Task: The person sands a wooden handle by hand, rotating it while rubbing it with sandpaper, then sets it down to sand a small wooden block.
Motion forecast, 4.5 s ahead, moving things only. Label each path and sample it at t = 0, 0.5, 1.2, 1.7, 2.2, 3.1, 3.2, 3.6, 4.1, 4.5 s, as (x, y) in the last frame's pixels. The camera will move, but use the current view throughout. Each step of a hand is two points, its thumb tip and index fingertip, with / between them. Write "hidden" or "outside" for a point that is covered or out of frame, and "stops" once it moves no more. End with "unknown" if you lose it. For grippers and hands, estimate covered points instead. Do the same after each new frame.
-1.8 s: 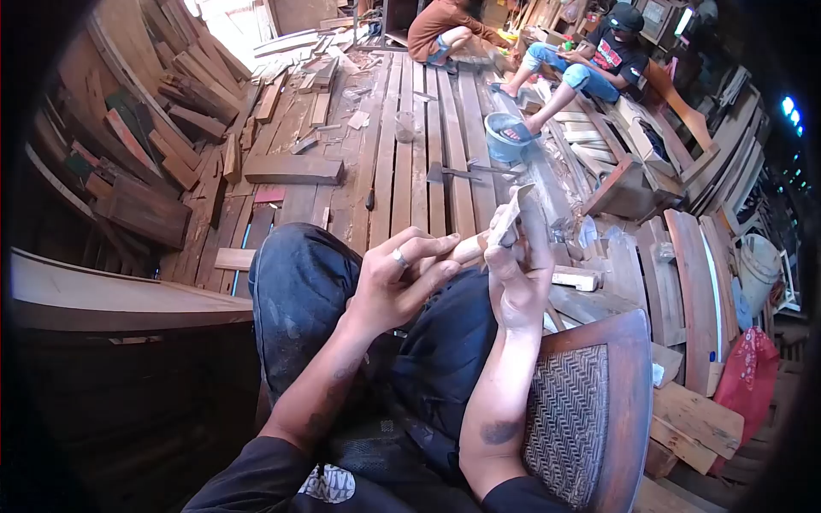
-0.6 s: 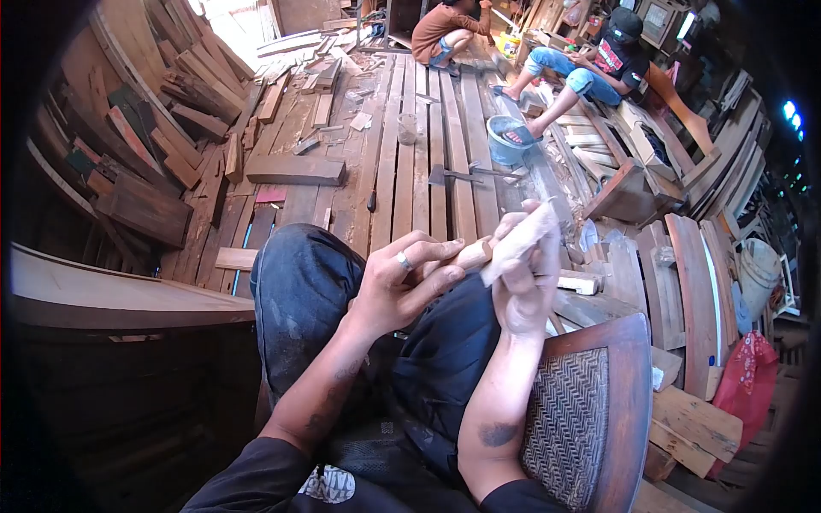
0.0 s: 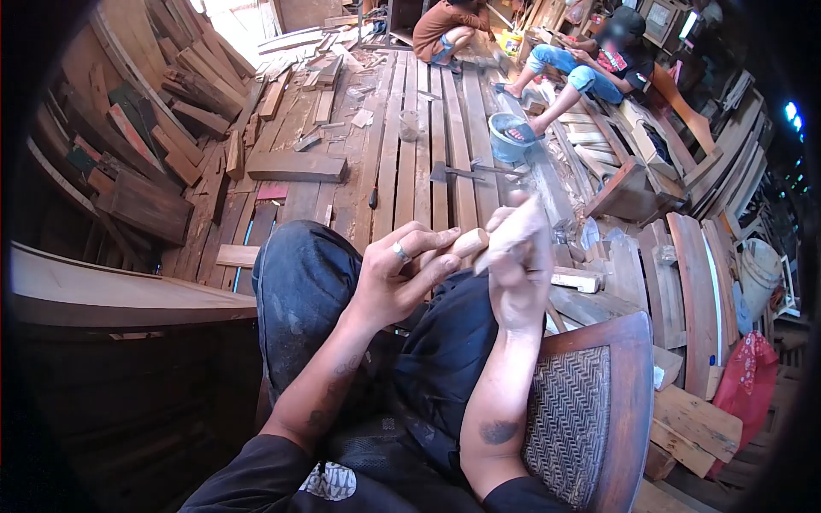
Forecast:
light wooden handle: (450, 253) (453, 257) (448, 257) (445, 264) (444, 264) (445, 267) (446, 270) (438, 260) (444, 271) (433, 263)
piece of sandpaper: (512, 233) (521, 228) (502, 233) (516, 245) (502, 243) (499, 242) (513, 249) (487, 252) (522, 260) (477, 249)
left hand: (452, 260)/(451, 231) (453, 270)/(451, 240) (458, 277)/(450, 240) (452, 283)/(443, 248) (453, 282)/(442, 252) (452, 286)/(445, 254) (452, 288)/(446, 255) (445, 272)/(438, 246) (447, 286)/(442, 258) (441, 277)/(434, 251)
right hand: (481, 256)/(513, 193) (496, 257)/(511, 191) (474, 266)/(494, 200) (481, 277)/(502, 200) (483, 282)/(495, 201) (477, 278)/(500, 201) (491, 289)/(499, 207) (465, 292)/(482, 210) (484, 298)/(500, 207) (458, 291)/(463, 215)

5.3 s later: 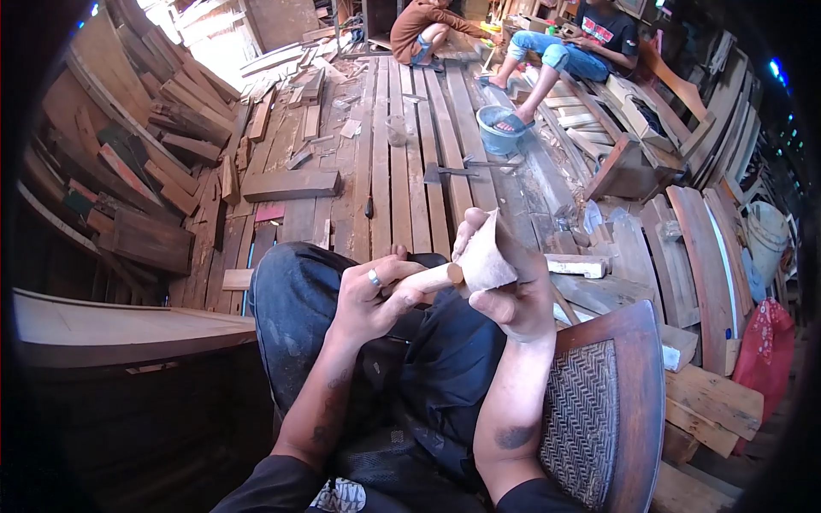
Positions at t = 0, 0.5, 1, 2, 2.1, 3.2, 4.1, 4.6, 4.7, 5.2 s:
light wooden handle: (426, 281) (421, 265) (408, 254) (411, 260) (407, 256) (413, 270) (416, 271) (412, 267) (414, 272) (409, 264)
piece of sandpaper: (486, 259) (479, 244) (447, 239) (466, 239) (444, 239) (473, 251) (473, 252) (451, 253) (470, 250) (451, 246)
left hand: (422, 288)/(422, 269) (415, 268)/(420, 262) (404, 263)/(407, 252) (384, 261)/(404, 261) (383, 259)/(401, 267) (390, 268)/(399, 279) (394, 268)/(401, 280) (390, 265)/(399, 279) stops
right hand: (467, 301)/(459, 213) (459, 281)/(465, 200) (434, 278)/(444, 201) (449, 274)/(463, 190) (434, 274)/(446, 200) (452, 288)/(459, 198) (452, 295)/(459, 199) (437, 292)/(442, 216) (450, 292)/(455, 202) (432, 286)/(440, 210)

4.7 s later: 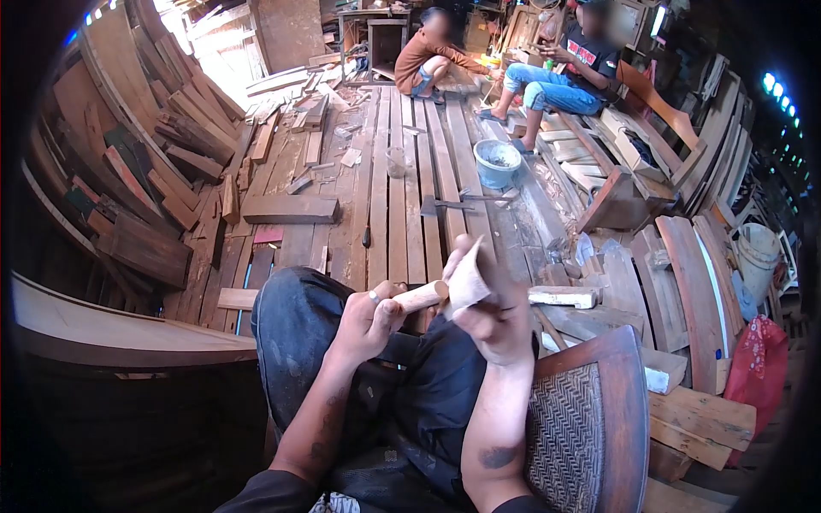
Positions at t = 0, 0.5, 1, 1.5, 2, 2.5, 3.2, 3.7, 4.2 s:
piece of sandpaper: (467, 281) (449, 277) (471, 283) (473, 287) (446, 285) (482, 296) (450, 293) (472, 296) (468, 288)
left hand: (396, 296)/(400, 308) (392, 293)/(399, 303) (397, 300)/(405, 301) (410, 312)/(405, 303) (410, 314)/(405, 308) (410, 314)/(405, 309) (403, 310)/(404, 307) (411, 316)/(406, 314) (413, 311)/(410, 306)
right hand: (448, 318)/(454, 238) (431, 313)/(440, 244) (452, 325)/(460, 238) (454, 329)/(455, 247) (439, 324)/(436, 257) (454, 328)/(457, 250) (441, 329)/(435, 260) (458, 329)/(453, 255) (460, 323)/(452, 249)

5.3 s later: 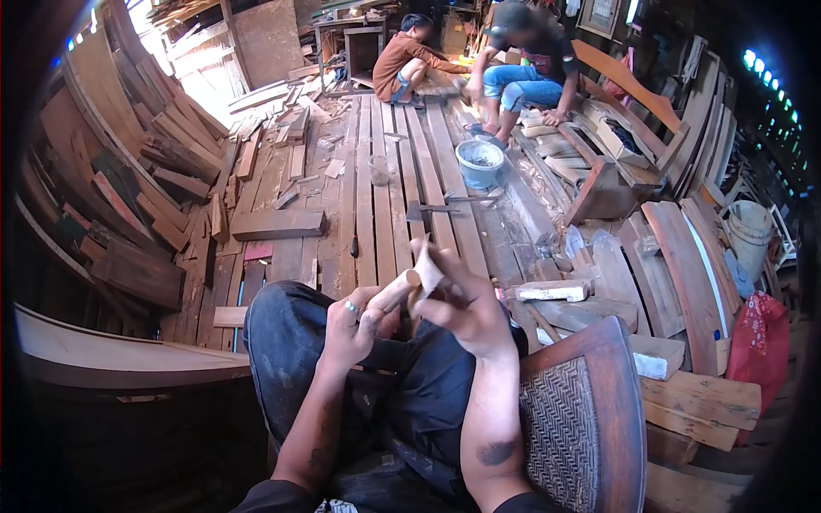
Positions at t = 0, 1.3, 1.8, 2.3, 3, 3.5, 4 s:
piece of sandpaper: (427, 271) (445, 269) (441, 270) (454, 277) (437, 275) (454, 272) (454, 271)
left hand: (382, 305)/(381, 296) (391, 311)/(391, 306) (385, 307)/(388, 307) (381, 304)/(383, 315) (391, 315)/(388, 302) stops
right hand: (418, 308)/(415, 247) (434, 301)/(444, 235) (430, 306)/(438, 243) (438, 312)/(439, 243) (437, 307)/(427, 248) (442, 303)/(443, 236) (442, 304)/(444, 237)

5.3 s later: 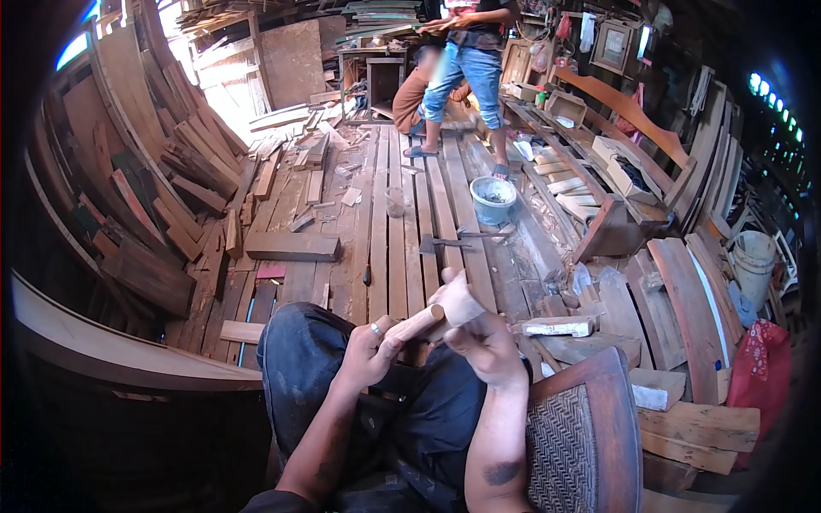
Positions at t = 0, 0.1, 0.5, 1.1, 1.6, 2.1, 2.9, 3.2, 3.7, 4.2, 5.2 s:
piece of sandpaper: (457, 303) (443, 300) (462, 299) (470, 289) (451, 297) (456, 303) (475, 286) (473, 282) (469, 289) (453, 294) (478, 299)
left hand: (402, 335)/(400, 336) (401, 334)/(400, 335) (398, 336)/(402, 330) (394, 333)/(399, 337) (394, 334)/(398, 339) (401, 342)/(402, 340) (410, 338)/(404, 338) (402, 332)/(403, 343) (401, 339)/(399, 344) (393, 337)/(394, 344) (392, 334)/(390, 350)
right hand: (445, 335)/(440, 284) (437, 336)/(434, 286) (451, 332)/(445, 280) (466, 318)/(461, 263) (448, 325)/(445, 277) (450, 327)/(452, 276) (473, 309)/(469, 270) (471, 312)/(471, 267) (468, 317)/(460, 274) (453, 319)/(447, 279) (472, 325)/(469, 272)

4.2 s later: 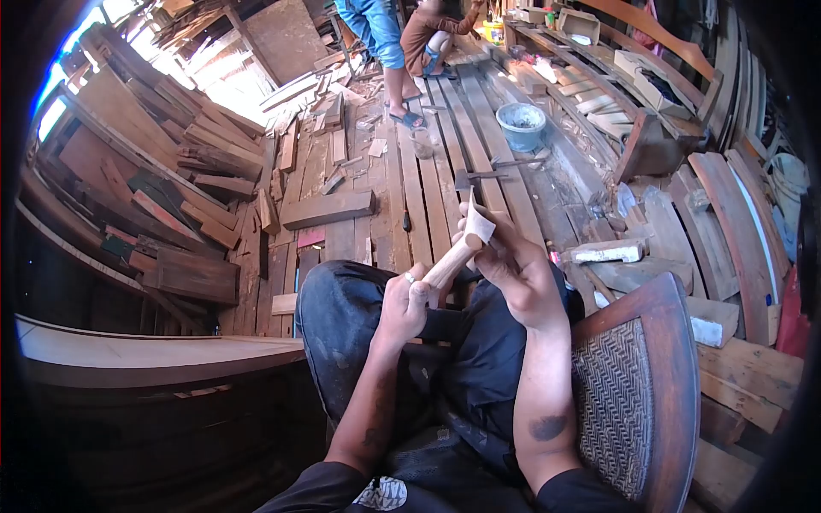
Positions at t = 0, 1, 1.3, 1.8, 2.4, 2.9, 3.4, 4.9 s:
piece of sandpaper: (478, 223) (504, 225) (500, 222) (497, 227) (500, 223) (484, 226) (482, 219) (493, 216)
right hand: (481, 252)/(470, 208) (501, 257)/(490, 194) (493, 253)/(487, 196) (489, 264)/(484, 201) (486, 261)/(483, 199) (477, 261)/(473, 207) (475, 252)/(473, 198) (495, 250)/(486, 199)

